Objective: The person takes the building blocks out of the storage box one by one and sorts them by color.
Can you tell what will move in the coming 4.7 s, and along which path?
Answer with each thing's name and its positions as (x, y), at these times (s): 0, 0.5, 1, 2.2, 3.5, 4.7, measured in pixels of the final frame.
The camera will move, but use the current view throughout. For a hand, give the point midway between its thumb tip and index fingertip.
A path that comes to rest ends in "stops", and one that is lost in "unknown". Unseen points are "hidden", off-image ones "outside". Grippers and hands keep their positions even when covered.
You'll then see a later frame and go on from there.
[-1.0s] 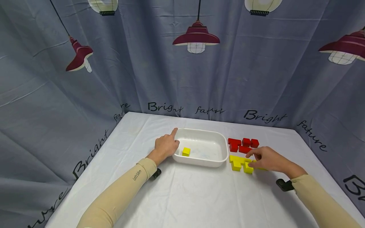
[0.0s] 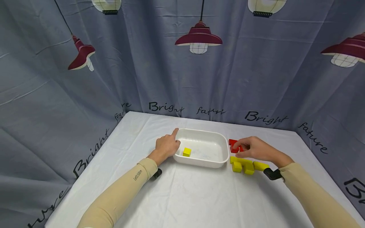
right hand: (239, 154) (229, 148) (221, 145) (205, 142) (193, 151) (195, 151)

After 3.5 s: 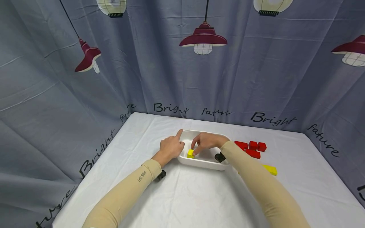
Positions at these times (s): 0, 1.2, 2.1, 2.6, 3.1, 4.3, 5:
small yellow cube block: (191, 154) (192, 152) (202, 149) (214, 150) (227, 151) (258, 164) (271, 172)
right hand: (197, 152) (200, 152) (209, 149) (220, 150) (234, 151) (265, 164) (276, 173)

